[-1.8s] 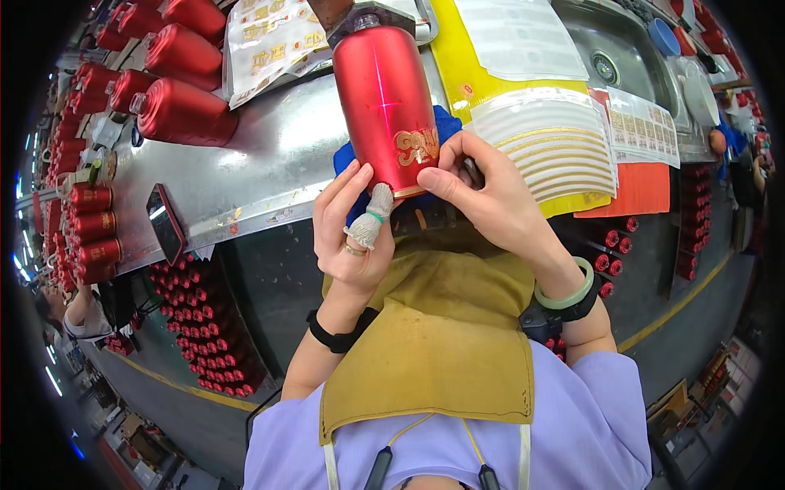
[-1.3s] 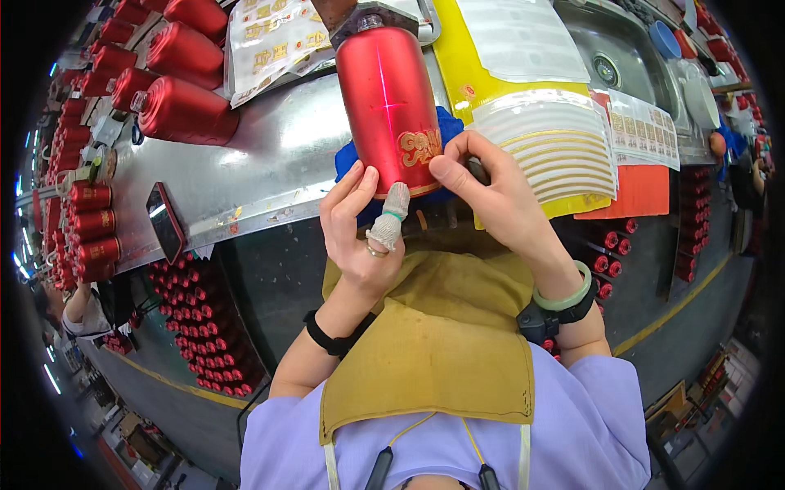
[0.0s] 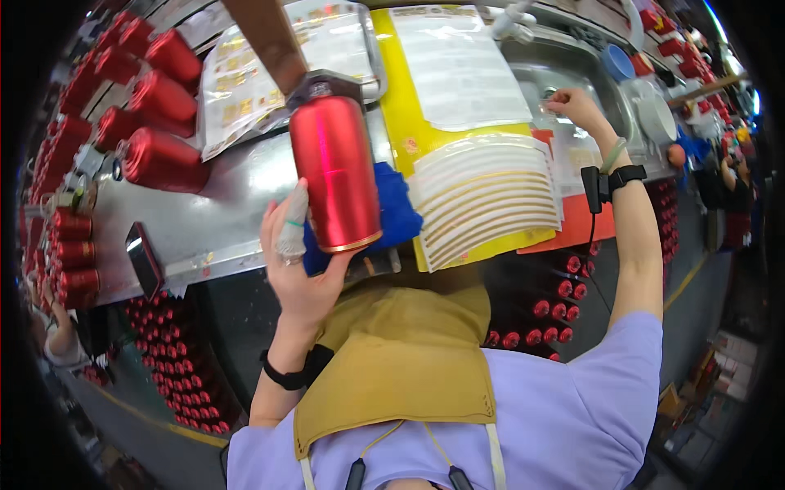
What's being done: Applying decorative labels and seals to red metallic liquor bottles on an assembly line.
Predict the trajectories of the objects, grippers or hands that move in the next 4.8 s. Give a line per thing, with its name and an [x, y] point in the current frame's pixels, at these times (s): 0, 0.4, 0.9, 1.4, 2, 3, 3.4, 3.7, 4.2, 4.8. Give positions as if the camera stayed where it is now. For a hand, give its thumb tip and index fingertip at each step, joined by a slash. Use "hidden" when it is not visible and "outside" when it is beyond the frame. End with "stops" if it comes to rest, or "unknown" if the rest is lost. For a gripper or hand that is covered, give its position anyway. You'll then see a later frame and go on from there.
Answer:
dark flat scraper: hidden hidden [386, 119] [393, 118] [392, 121] [372, 226] [370, 226] [417, 140] [398, 143] hidden
gold square-seal decal: [549, 104] [495, 73] [327, 156] [337, 155] [335, 153] [334, 154] [333, 155] [334, 154] [336, 153] [336, 165]
left hand: [351, 239]/[301, 187] [367, 238]/[301, 173] [349, 178]/[317, 136] [352, 174]/[319, 132] [342, 175]/[316, 134] [330, 170]/[313, 135] [328, 169]/[311, 134] [290, 157]/[296, 133] [329, 166]/[308, 129] [300, 180]/[288, 148]
right hand: [547, 109]/[552, 108] [507, 77]/[510, 71] [344, 132]/[347, 116] [336, 127]/[366, 108] [330, 132]/[364, 106] [366, 209]/[364, 190] [364, 208]/[363, 188] [407, 111]/[400, 100] [351, 162]/[373, 140] [331, 158]/[309, 144]

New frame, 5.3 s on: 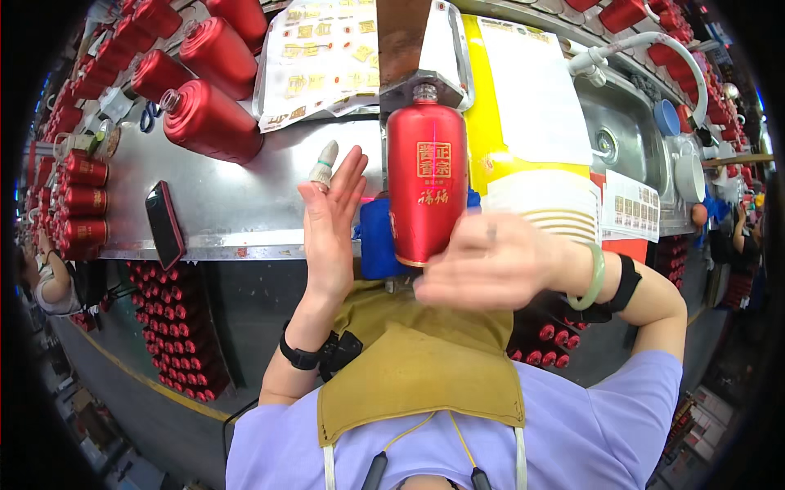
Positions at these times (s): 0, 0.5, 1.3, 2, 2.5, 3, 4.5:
red metallic bottle: [427, 181] [427, 181] [444, 202] [540, 421] [442, 387] hidden hidden
red metallic bottle: [212, 122] [212, 122] [212, 122] [212, 122] [212, 122] [212, 122] [430, 180]
left hand: [292, 182]/[334, 145] [284, 185]/[335, 141] [436, 176]/[425, 160] [545, 423]/[632, 375] [576, 356]/[612, 335] [445, 262]/[454, 210] [430, 144]/[412, 135]
right hand: [451, 268]/[433, 270] [410, 115]/[401, 100] [450, 104]/[491, 49] [556, 442]/[555, 441] [438, 391]/[438, 391] [481, 396]/[486, 395] [473, 151]/[471, 121]

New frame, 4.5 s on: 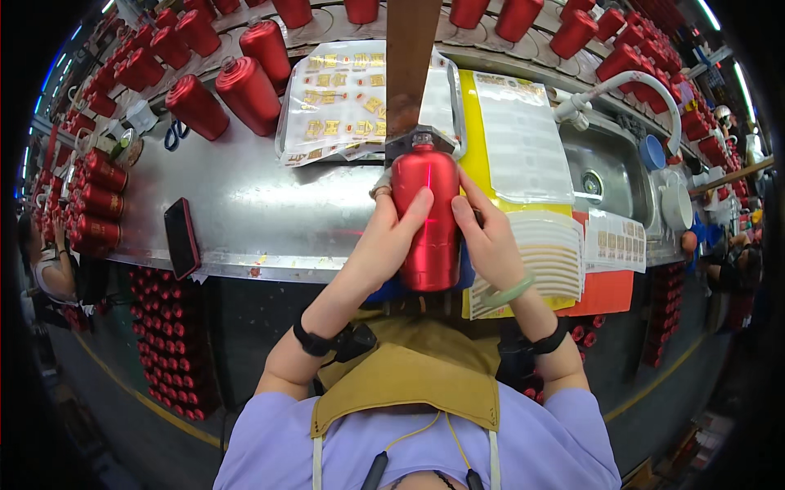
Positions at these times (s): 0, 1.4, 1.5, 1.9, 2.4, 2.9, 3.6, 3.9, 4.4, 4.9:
dark flat scraper: hidden hidden hidden [475, 198] [475, 194] [476, 194] [476, 186] [476, 185] [479, 207] [475, 182]
gold two-character decal with emblem: hidden [470, 144] [465, 183] [429, 206] stops
left hand: [425, 186]/[412, 179] [437, 234]/[393, 172] [398, 207]/[395, 176] [434, 233]/[393, 173] [435, 227]/[393, 172] [434, 229]/[392, 174] [434, 228]/[395, 177] [435, 228]/[395, 175] [417, 192]/[396, 160] [429, 200]/[395, 162]
right hand: [461, 193]/[462, 168] [480, 156]/[486, 147] [471, 199]/[480, 185] [428, 199]/[435, 192] [431, 191]/[436, 187] [432, 193]/[435, 188] [433, 177]/[437, 177] [433, 177]/[437, 175] [437, 198]/[454, 175] [428, 175]/[445, 167]

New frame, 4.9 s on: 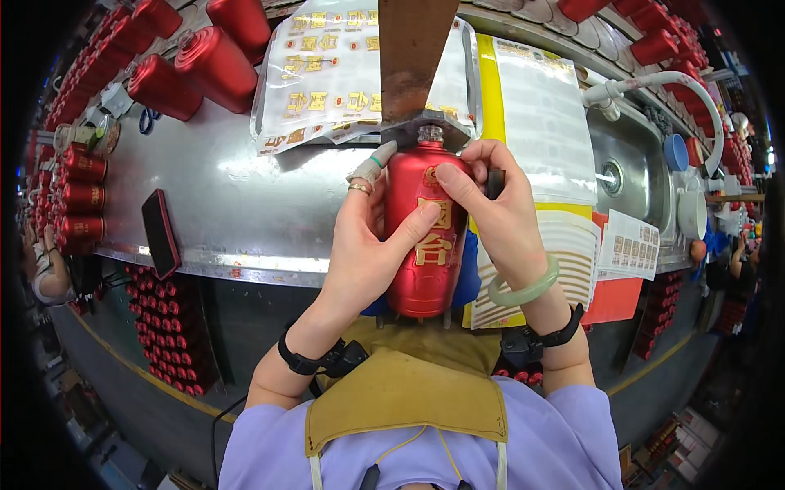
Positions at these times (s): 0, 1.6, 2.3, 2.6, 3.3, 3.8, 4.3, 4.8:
dark flat scraper: [494, 185] [489, 187] [484, 183] [484, 182] [499, 224] [487, 241] [508, 171] [434, 178]
left hand: [434, 208]/[393, 150] [417, 162]/[408, 135] [406, 158]/[412, 134] [407, 159]/[414, 134] [392, 188]/[387, 152] [434, 244]/[388, 162] [445, 242]/[398, 167] [429, 240]/[388, 168]
right hand: [435, 173]/[457, 160] [440, 166]/[453, 166] [429, 163]/[452, 171] [436, 161]/[449, 169] [460, 203]/[471, 165] [441, 257]/[458, 179] [509, 180]/[501, 147] [472, 175]/[452, 155]

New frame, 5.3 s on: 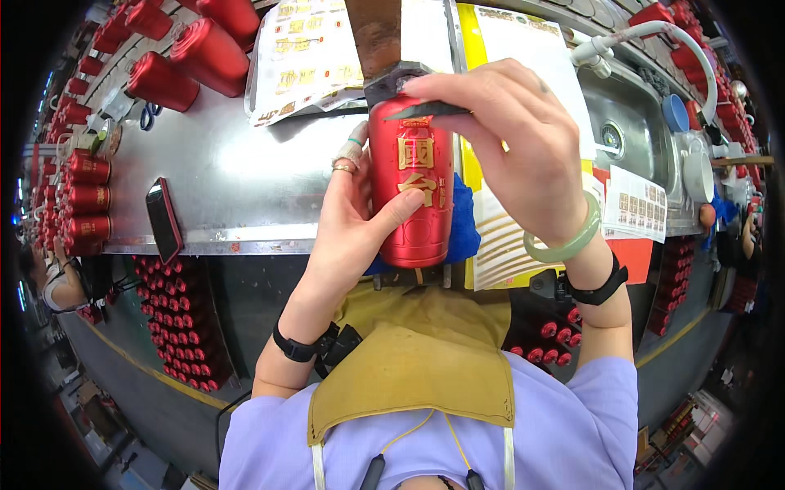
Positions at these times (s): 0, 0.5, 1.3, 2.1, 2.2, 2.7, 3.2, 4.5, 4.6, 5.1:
dark flat scraper: [426, 110] [432, 114] [414, 247] [485, 153] [489, 144] [475, 131] [479, 96] [475, 109] [474, 116] [472, 121]
left hand: [423, 192]/[376, 125] [432, 188]/[381, 127] [342, 198]/[350, 137] [438, 206]/[422, 124] [436, 202]/[425, 124] [405, 142]/[397, 101] [401, 131]/[396, 96] [410, 135]/[403, 97] [407, 128]/[403, 99] [412, 125]/[407, 96]
right hand: [450, 115]/[427, 89] [454, 125]/[439, 100] [453, 240]/[446, 215] [491, 148]/[497, 127] [494, 140]/[498, 119] [475, 122]/[469, 104] [449, 99]/[463, 77] [439, 129]/[436, 94] [431, 128]/[439, 102] [428, 130]/[433, 109]

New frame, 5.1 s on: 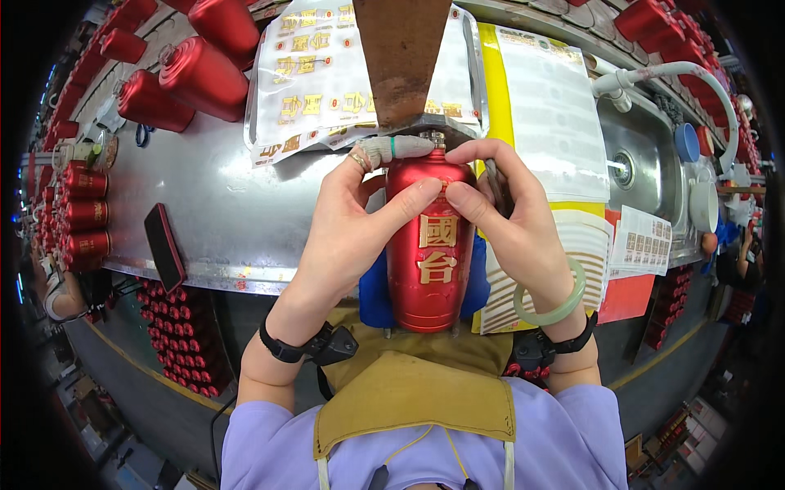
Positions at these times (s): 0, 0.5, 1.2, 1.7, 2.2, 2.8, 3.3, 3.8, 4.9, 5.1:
red metallic bottle: [430, 241] [431, 241] [430, 240] [431, 243] [428, 246] [430, 256] [432, 256] [426, 239] [431, 263] [431, 263]
dark flat scraper: [495, 184] [493, 183] [496, 182] [505, 196] [526, 142] [429, 191] [495, 217] [565, 95] [616, 176] [633, 214]
gold two-character decal with emblem: [438, 233] [437, 232] [438, 232] [436, 231] [437, 230] [439, 230] [438, 232] [428, 223] [440, 259] [440, 259]
small gold patterned decal: hidden hidden hidden hidden hidden hidden hidden hidden [589, 138] [549, 246]
left hand: [431, 188]/[426, 148] [429, 187]/[427, 152] [418, 179]/[423, 152] [428, 229]/[425, 154] [444, 327]/[451, 231] [286, 321]/[308, 213] [433, 359]/[399, 243] [451, 324]/[451, 256] [324, 320]/[332, 210] [350, 361]/[448, 156]
right hand: [448, 193]/[453, 164] [444, 187]/[452, 166] [456, 180]/[454, 164] [504, 156]/[468, 141] [539, 141]/[547, 89] [461, 209]/[448, 202] [485, 218]/[502, 184] [547, 97]/[559, 76] [603, 136]/[612, 156] [576, 207]/[554, 208]

